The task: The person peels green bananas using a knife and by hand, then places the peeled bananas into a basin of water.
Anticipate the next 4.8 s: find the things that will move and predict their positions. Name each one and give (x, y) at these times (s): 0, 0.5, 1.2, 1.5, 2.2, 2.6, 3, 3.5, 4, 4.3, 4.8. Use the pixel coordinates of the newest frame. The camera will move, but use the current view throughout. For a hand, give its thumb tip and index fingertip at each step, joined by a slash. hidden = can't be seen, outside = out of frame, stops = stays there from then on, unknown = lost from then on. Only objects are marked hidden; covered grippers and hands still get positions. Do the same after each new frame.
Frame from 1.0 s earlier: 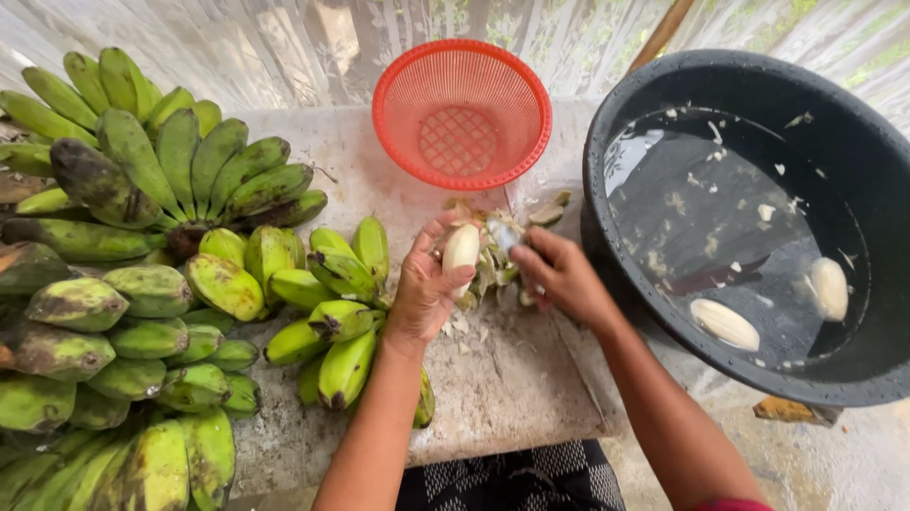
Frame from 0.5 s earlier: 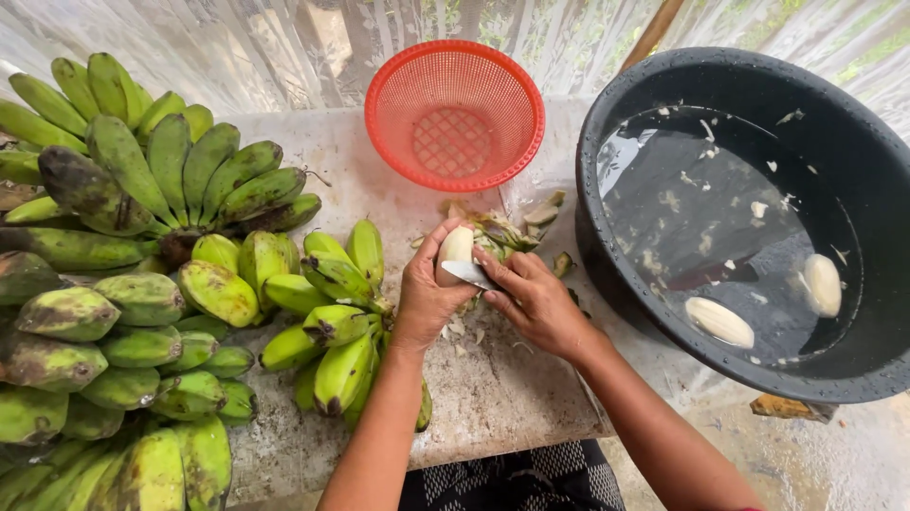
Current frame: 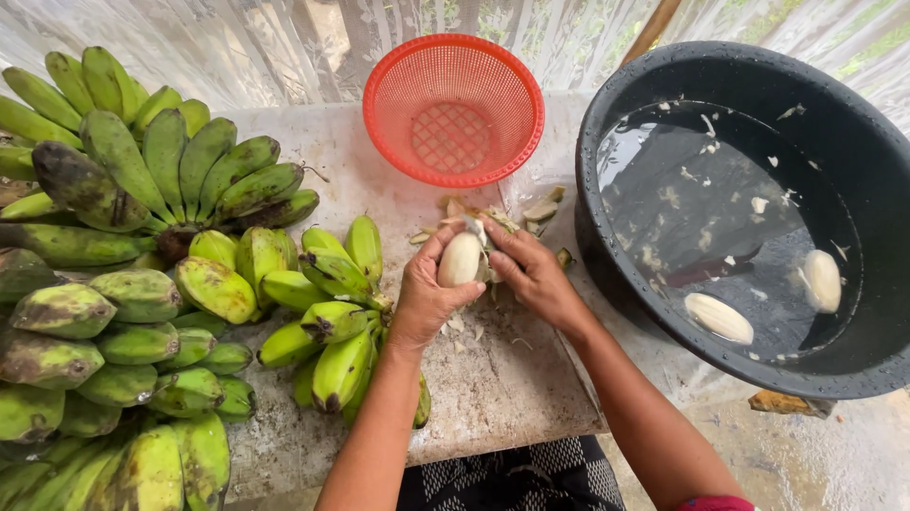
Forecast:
small kitchen knife: (483, 241) (476, 267) (506, 241) (478, 246) (476, 249) (467, 250) (451, 291) (448, 293) (448, 288) (458, 266) (516, 250)
peeled white banana: (459, 260) (452, 257) (451, 256) (448, 260) (446, 263) (444, 262) (441, 253) (442, 253) (440, 252) (437, 256) (445, 258)
left hand: (484, 286)/(469, 226) (434, 248)/(448, 213) (432, 248)/(450, 220) (432, 246)/(446, 222) (432, 250)/(446, 224) (423, 245)/(439, 219) (419, 239)/(440, 217) (423, 240)/(440, 220) (419, 235)/(445, 220) (416, 239)/(437, 219) (436, 246)/(448, 228)
right hand: (490, 258)/(486, 218) (488, 289)/(483, 235) (512, 245)/(496, 239) (487, 255)/(496, 265) (483, 255)/(492, 267) (479, 267)/(477, 277) (461, 300)/(471, 293) (453, 302)/(468, 302) (452, 299)/(466, 294) (466, 279)/(481, 283) (519, 243)/(500, 233)

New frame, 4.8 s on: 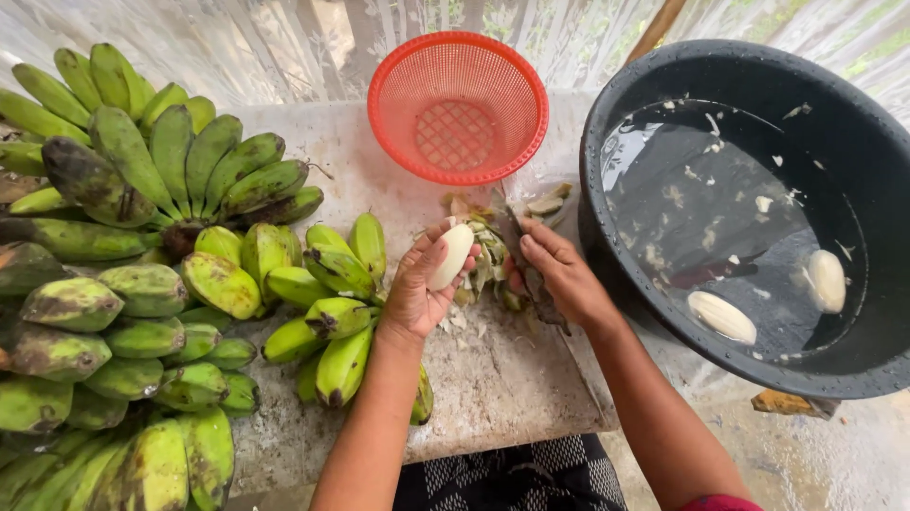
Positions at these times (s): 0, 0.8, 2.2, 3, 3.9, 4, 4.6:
small kitchen knife: (522, 248) (487, 247) (581, 175) (438, 297) (550, 272) (521, 250) (477, 270)
peeled white banana: (451, 255) (461, 265) hidden (657, 241) stops
single green banana: (367, 246) (367, 246) hidden (333, 255) (488, 237) (483, 242) (466, 249)
small bunch of green bananas: (338, 321) (338, 321) (338, 321) (339, 346) (348, 322) stops
left hand: (443, 244)/(454, 225) (453, 254)/(455, 242) (425, 265)/(417, 240) (348, 308)/(326, 270) (503, 264)/(478, 225) (496, 269)/(479, 220) (470, 277)/(458, 225)
right hand: (525, 241)/(505, 231) (494, 264)/(480, 240) (597, 200)/(589, 175) (451, 317)/(466, 287) (547, 271)/(536, 226) (527, 271)/(529, 214) (486, 290)/(479, 239)

